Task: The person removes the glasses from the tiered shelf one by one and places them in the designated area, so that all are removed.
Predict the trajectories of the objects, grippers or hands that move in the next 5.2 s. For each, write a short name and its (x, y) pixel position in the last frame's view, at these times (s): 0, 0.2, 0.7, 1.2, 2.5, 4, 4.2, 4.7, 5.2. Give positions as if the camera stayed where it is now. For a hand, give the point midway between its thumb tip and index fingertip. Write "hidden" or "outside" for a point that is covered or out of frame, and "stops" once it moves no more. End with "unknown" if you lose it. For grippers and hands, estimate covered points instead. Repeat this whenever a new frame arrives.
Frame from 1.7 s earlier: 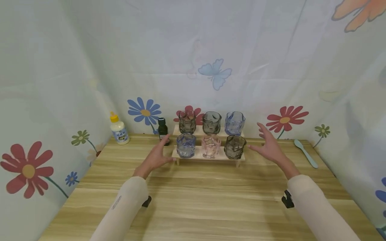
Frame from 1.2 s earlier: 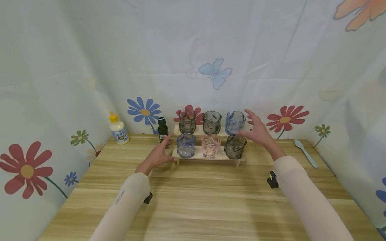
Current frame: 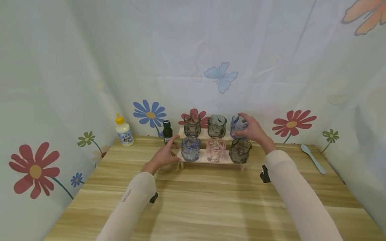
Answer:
blue faceted glass: (239, 127) (239, 127) (239, 127) (245, 125) (268, 148) (264, 174) stops
right hand: (231, 123) (231, 124) (231, 124) (237, 121) (257, 145) (254, 170) (254, 170) (255, 161) (239, 131)

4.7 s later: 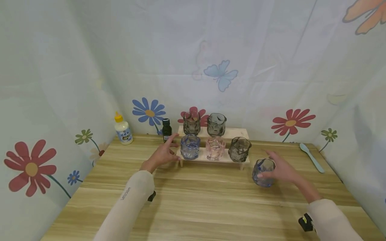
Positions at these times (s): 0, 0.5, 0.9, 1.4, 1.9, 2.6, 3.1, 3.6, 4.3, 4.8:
smoky gray faceted glass: (217, 125) (217, 125) (217, 125) (217, 125) (216, 125) (215, 125) (218, 121) (232, 120) (257, 129) (270, 140)
right hand: (254, 160) (239, 130) (222, 122) (210, 120) (207, 121) (207, 121) (210, 117) (223, 116) (247, 125) (260, 135)

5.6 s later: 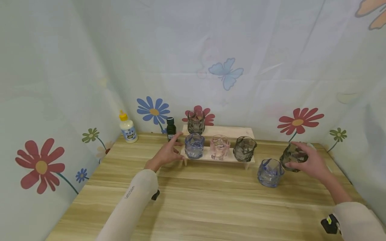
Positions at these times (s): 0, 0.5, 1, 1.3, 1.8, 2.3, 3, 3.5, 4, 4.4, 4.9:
smoky gray faceted glass: (294, 157) (295, 169) (294, 173) stops
right hand: (282, 152) (282, 164) (282, 168) (281, 167) (273, 139) (232, 118) (195, 117) (190, 119) stops

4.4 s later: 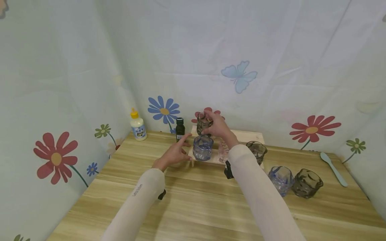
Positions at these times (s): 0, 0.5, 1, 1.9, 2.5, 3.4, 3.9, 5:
smoky gray faceted glass: (205, 125) (206, 123) (219, 120) (270, 130) (298, 138) (331, 164) (333, 177) (331, 181)
right hand: (199, 121) (199, 121) (214, 116) (262, 125) (290, 135) (324, 158) (325, 172) (324, 173)

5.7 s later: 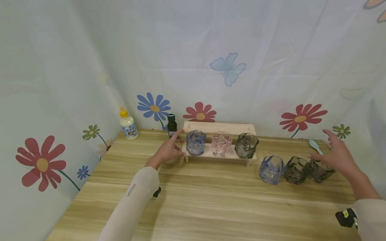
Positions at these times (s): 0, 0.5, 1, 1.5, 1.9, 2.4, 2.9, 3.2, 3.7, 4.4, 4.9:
smoky gray faceted glass: (246, 146) (246, 146) (246, 146) (246, 146) (245, 146) (245, 147) (245, 146) (246, 147) (251, 150) (263, 169) (271, 185)
right hand: (308, 140) (273, 133) (248, 137) (239, 141) (237, 142) (237, 142) (236, 143) (238, 142) (242, 145) (252, 165) (259, 180)

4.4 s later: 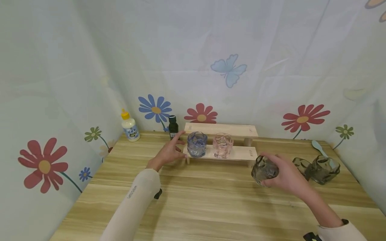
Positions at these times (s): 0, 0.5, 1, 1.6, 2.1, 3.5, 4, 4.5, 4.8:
smoky gray faceted glass: (265, 171) (273, 186) (276, 191) (276, 191) (277, 191) (274, 195) stops
right hand: (254, 167) (262, 181) (265, 187) (265, 187) (267, 187) (249, 152) (223, 143) (214, 141) (213, 142)

